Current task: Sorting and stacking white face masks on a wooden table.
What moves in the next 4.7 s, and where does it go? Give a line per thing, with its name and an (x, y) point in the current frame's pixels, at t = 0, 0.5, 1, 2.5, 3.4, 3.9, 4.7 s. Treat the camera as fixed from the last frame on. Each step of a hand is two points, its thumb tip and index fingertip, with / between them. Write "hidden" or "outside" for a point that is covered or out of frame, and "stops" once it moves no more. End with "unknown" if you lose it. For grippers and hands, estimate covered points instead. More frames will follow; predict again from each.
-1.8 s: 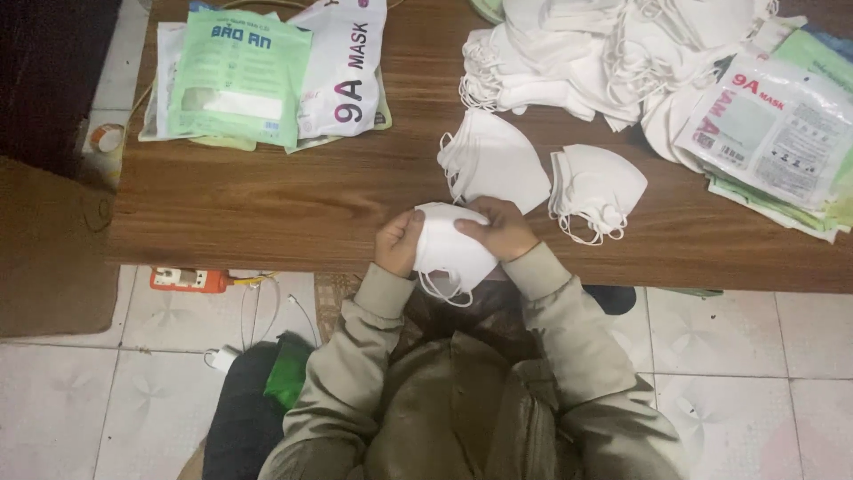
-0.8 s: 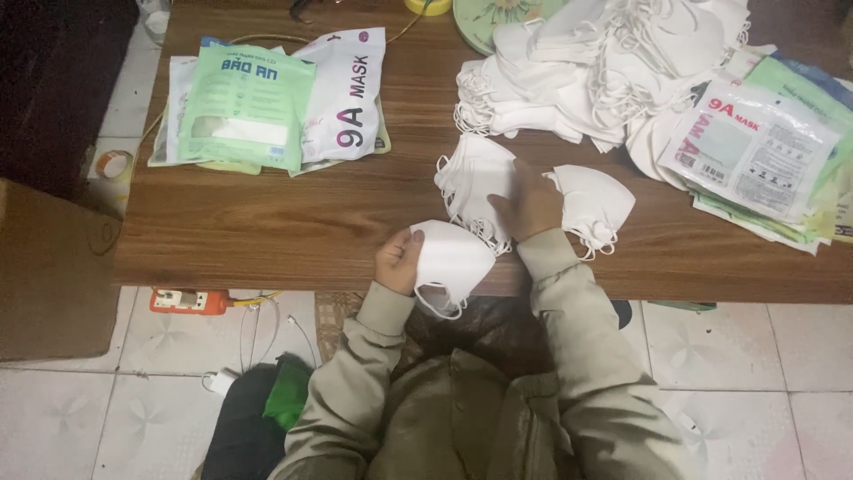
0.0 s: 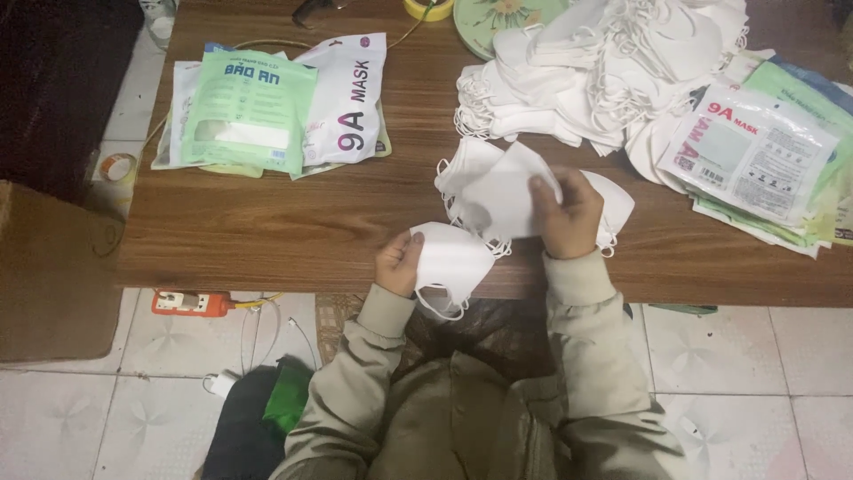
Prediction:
white folded face mask: (509, 192) (449, 260) hidden hidden hidden hidden hidden
white folded face mask: hidden hidden hidden (486, 188) (446, 257) hidden hidden
right hand: (534, 177)/(540, 175) (449, 237)/(456, 233) (485, 194)/(488, 185) (517, 179)/(514, 171) (448, 234)/(454, 232) (490, 192)/(514, 156) (492, 199)/(511, 171)

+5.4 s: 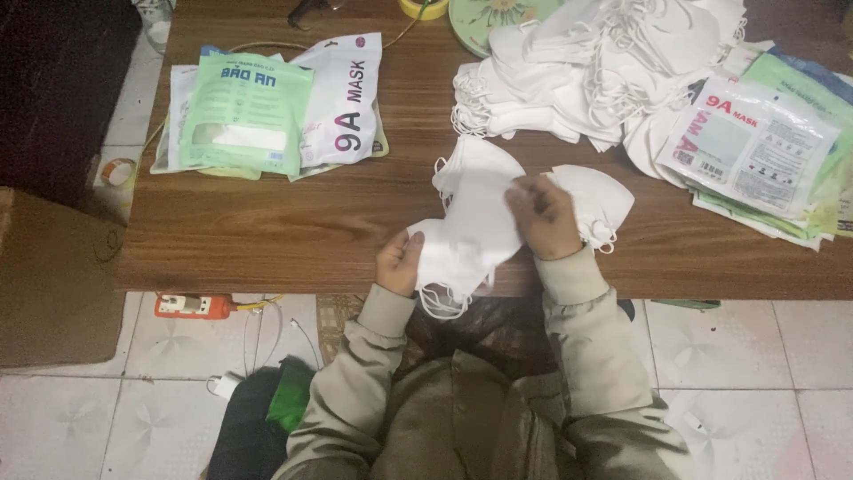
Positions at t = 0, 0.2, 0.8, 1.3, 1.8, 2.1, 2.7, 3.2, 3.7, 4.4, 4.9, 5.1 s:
white folded face mask: (481, 221) (457, 251) hidden hidden hidden hidden hidden hidden hidden hidden hidden hidden
white folded face mask: hidden hidden hidden hidden hidden (481, 189) (456, 253) hidden hidden hidden hidden hidden
white folded face mask: hidden hidden hidden hidden hidden hidden hidden hidden hidden (480, 184) (474, 231) (454, 253)
right hand: (510, 193)/(509, 186) (468, 227)/(467, 220) (454, 235)/(456, 230) (492, 198)/(514, 163) (492, 199)/(517, 164) (502, 184)/(507, 175) (465, 232)/(468, 229) (455, 236)/(459, 231) (488, 196)/(507, 166) (492, 193)/(506, 170) (488, 206)/(493, 196) (461, 235)/(464, 234)

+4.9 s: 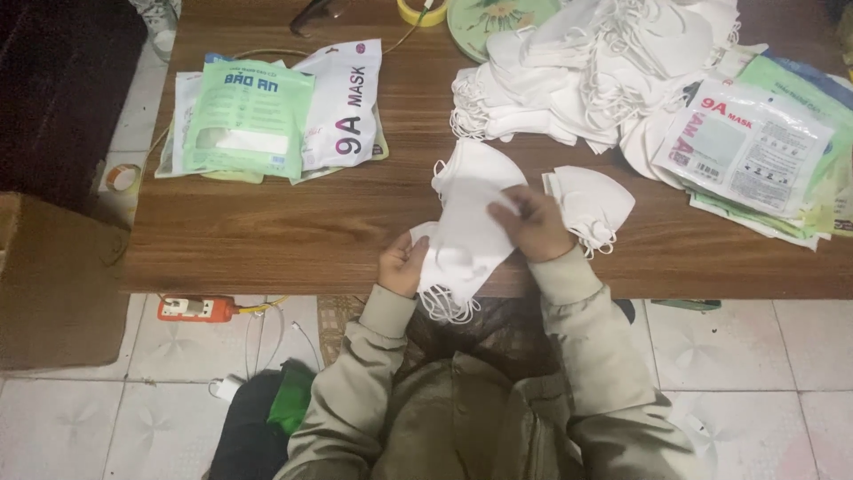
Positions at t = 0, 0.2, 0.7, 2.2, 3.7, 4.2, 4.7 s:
stack of white face masks: (445, 275) (450, 264) (447, 260) (455, 253) (455, 246) stops
small pile of white face masks: (480, 168) (480, 168) (480, 168) (546, 186) stops
white folded face mask: (473, 232) (454, 254) hidden hidden hidden hidden hidden
right hand: (487, 207)/(491, 198) (460, 237)/(463, 235) (455, 238)/(460, 235) (553, 193)/(565, 152) (544, 194)/(569, 170) (545, 197)/(569, 170) (558, 184)/(565, 181)

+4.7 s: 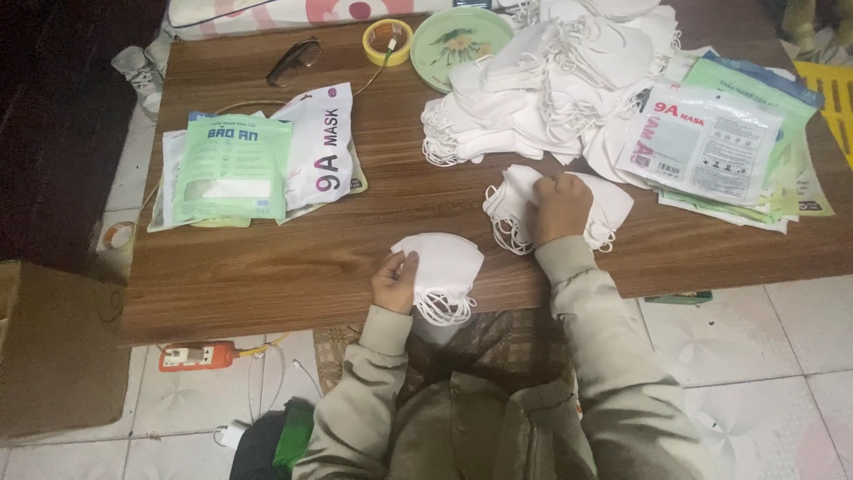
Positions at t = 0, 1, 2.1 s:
white folded face mask: (525, 200) (443, 262) hidden
right hand: (533, 197)/(540, 192) (445, 259)/(454, 253) (531, 212)/(552, 178)

